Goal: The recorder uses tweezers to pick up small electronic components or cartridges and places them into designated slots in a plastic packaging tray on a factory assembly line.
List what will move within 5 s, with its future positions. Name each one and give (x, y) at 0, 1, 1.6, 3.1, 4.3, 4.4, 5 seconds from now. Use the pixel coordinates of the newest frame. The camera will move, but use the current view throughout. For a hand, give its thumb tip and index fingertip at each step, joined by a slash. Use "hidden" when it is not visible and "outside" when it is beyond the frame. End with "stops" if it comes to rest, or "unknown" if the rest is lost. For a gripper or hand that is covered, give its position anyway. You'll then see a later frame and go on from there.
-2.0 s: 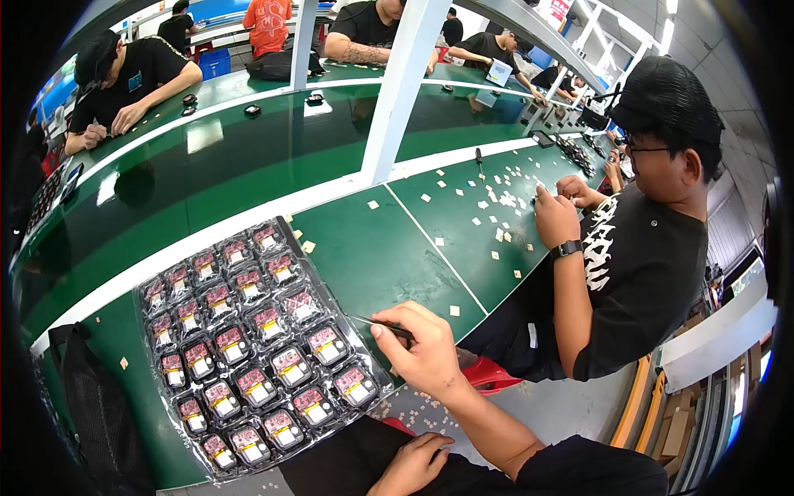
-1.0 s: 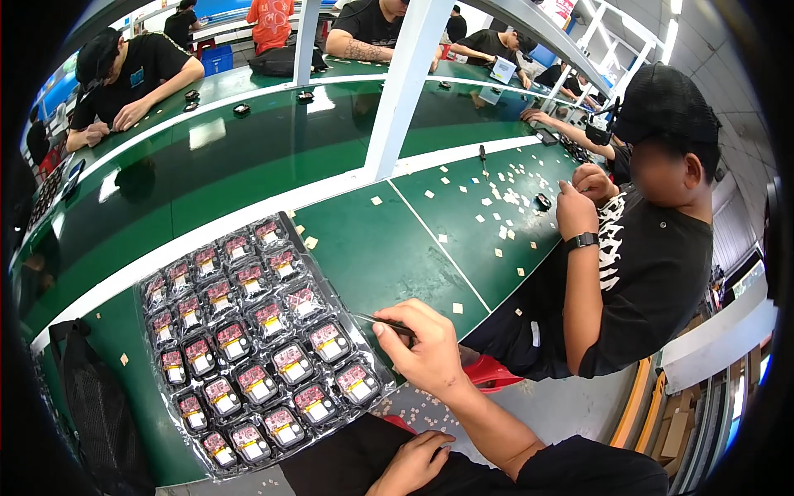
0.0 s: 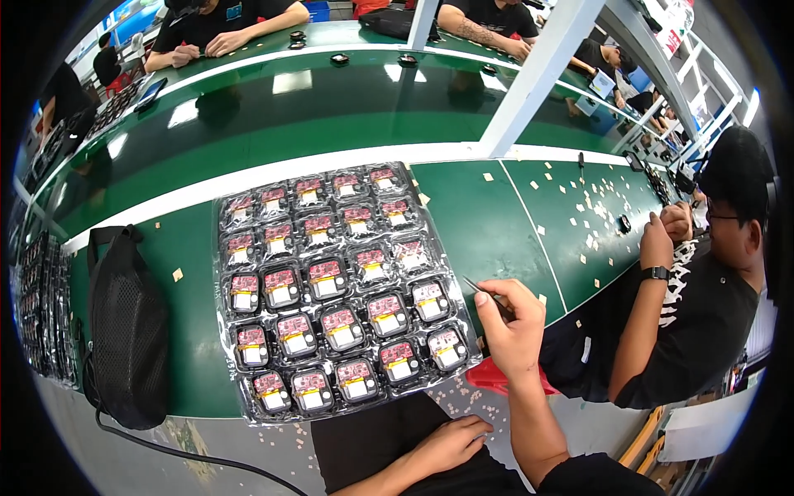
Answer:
metal tweezers: (489, 296) (504, 297) (507, 304) (528, 363) (421, 432) stops
black module with red circuit board: hidden hidden hidden (513, 359) (405, 452) (404, 451) (396, 448)
left hand: (484, 438)/(491, 429) (488, 426)/(498, 418) (495, 426)/(497, 419) (479, 445)/(479, 430) (428, 472)/(381, 438) (429, 473)/(379, 436) (418, 467)/(376, 431)
right hand: (482, 295)/(484, 286) (495, 288)/(494, 280) (498, 292)/(495, 284) (497, 385)/(529, 364) (428, 432)/(424, 424) stops

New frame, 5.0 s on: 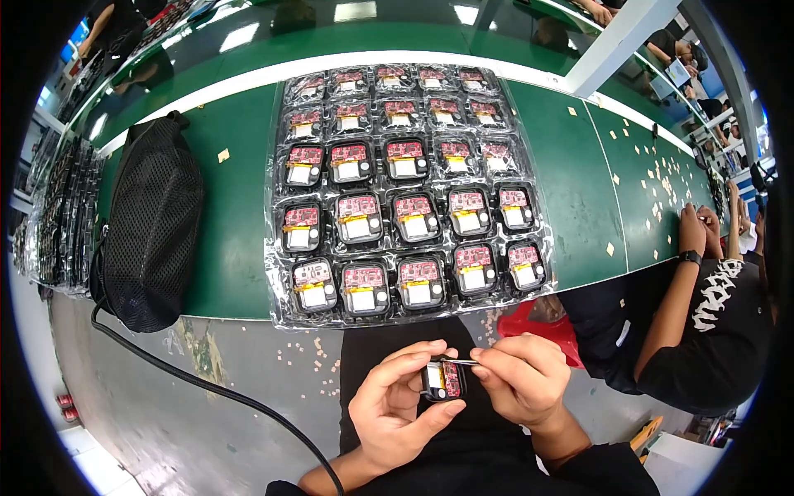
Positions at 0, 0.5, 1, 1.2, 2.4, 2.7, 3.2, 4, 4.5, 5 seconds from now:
metal tweezers: (466, 362) (468, 364) (466, 367) (470, 365) (485, 415) (539, 299) (488, 172) (602, 181) (576, 209) (582, 229)
black module with red circuit board: (443, 381) (445, 381) (446, 385) (449, 383) (461, 406) (506, 277) (460, 158) stops
left hand: (460, 408)/(426, 355) (463, 408)/(431, 357) (465, 408)/(430, 359) (467, 411)/(433, 348) (471, 404)/(455, 382) (466, 395)/(455, 372) (483, 379)/(492, 367) stops
right hand: (470, 367)/(476, 352) (469, 371)/(478, 356) (467, 371)/(472, 356) (474, 366)/(479, 352) (447, 432)/(469, 388) (514, 306)/(524, 282) (486, 177)/(472, 160) (592, 191)/(583, 159) (569, 209)/(577, 199) (569, 225)/(569, 216)

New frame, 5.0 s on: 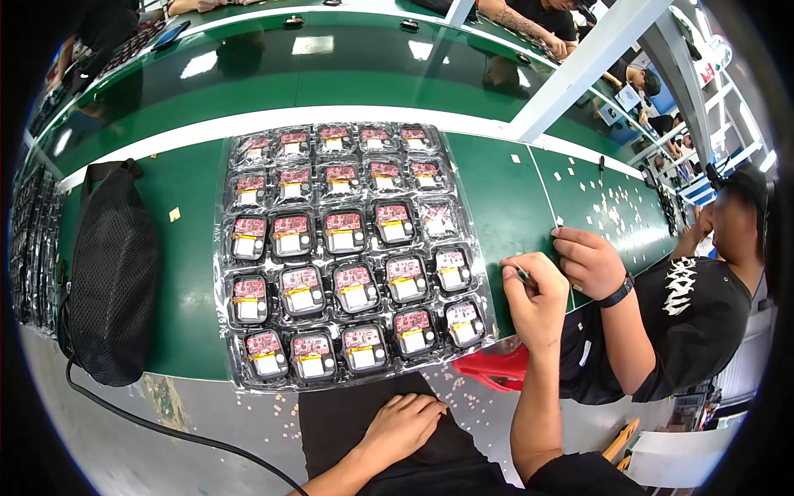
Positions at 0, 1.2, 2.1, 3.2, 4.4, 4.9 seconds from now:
metal tweezers: (524, 275) (548, 291) (413, 419) (404, 411) stops
black module with red circuit board: hidden (530, 266) (370, 434) (380, 431) stops
left hand: (437, 420)/(444, 408) (439, 423)/(446, 412) (382, 470)/(355, 404) (398, 459)/(367, 407) (400, 449)/(366, 403) (401, 451)/(370, 402)
right hand: (510, 273)/(510, 265) (525, 289)/(543, 283) (402, 435)/(406, 408) (402, 413)/(404, 404) stops

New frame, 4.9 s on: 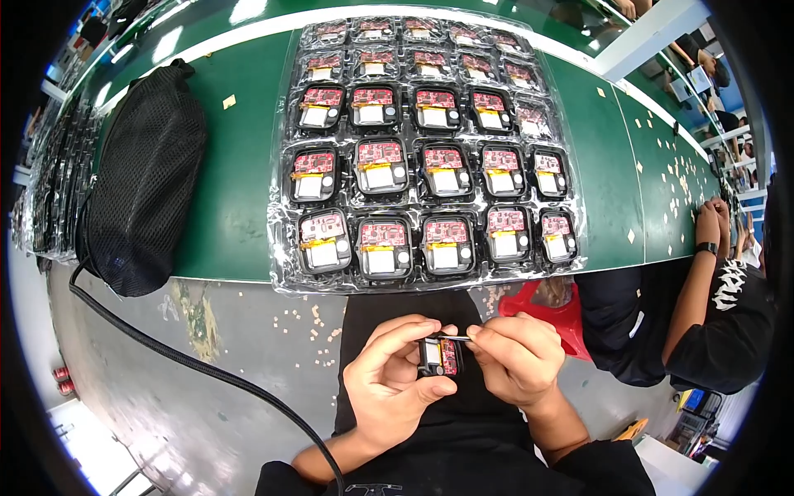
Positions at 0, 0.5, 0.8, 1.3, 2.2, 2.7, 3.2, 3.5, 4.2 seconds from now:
metal tweezers: (462, 337) (455, 338) (454, 340) (485, 366) (476, 381) (470, 384) (474, 398) (469, 421) (463, 423)
black module with red circuit board: (439, 356) (437, 355) (438, 357) (441, 373) (452, 368) (447, 369) (447, 376) (446, 388) (441, 392)
left hand: (458, 389)/(432, 323) (457, 388)/(428, 324) (457, 388)/(423, 323) (464, 399)/(431, 350) (472, 389)/(429, 364) (465, 389)/(418, 358) (467, 383)/(423, 369) (460, 384)/(430, 377) (456, 386)/(425, 375)
right hand: (467, 340)/(473, 331) (463, 341)/(468, 334) (471, 349)/(464, 333) (464, 384)/(474, 354) (455, 387)/(462, 364) (445, 388)/(458, 367) (448, 394)/(457, 374) (448, 408)/(453, 389) (443, 410)/(446, 391)

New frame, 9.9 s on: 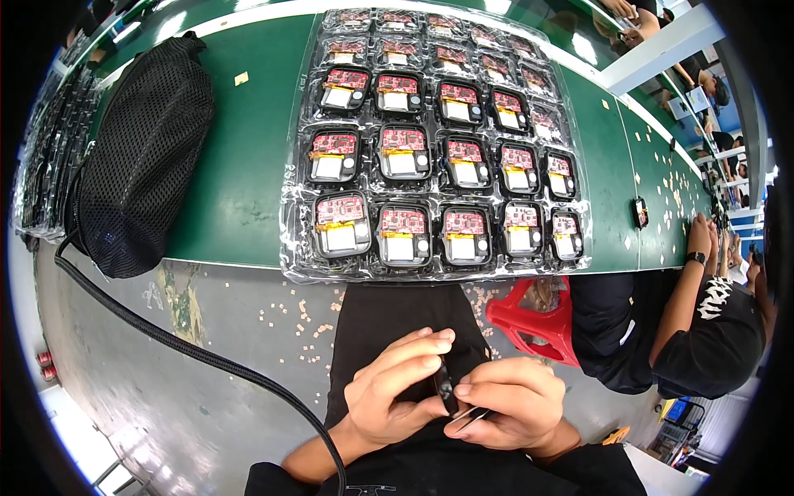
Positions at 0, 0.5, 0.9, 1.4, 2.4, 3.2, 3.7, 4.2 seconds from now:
metal tweezers: (469, 418) (483, 376) hidden hidden hidden (531, 398) (571, 104) (586, 105)
black module with red circuit board: (445, 386) (427, 377) (424, 374) (424, 373) (419, 371) (489, 390) (548, 124) (553, 125)
left hand: (465, 399)/(436, 357) (411, 408)/(421, 338) (404, 397)/(420, 337) (395, 400)/(422, 335) (394, 399)/(417, 334) (437, 419)/(469, 338) (474, 351)/(482, 326) (479, 353)/(485, 327)
right hand: (441, 417)/(457, 387) (441, 391)/(450, 351) (439, 389)/(445, 348) (438, 390)/(448, 347) (436, 385)/(443, 345) (488, 393)/(495, 368) (551, 116)/(558, 108) (564, 113)/(571, 99)

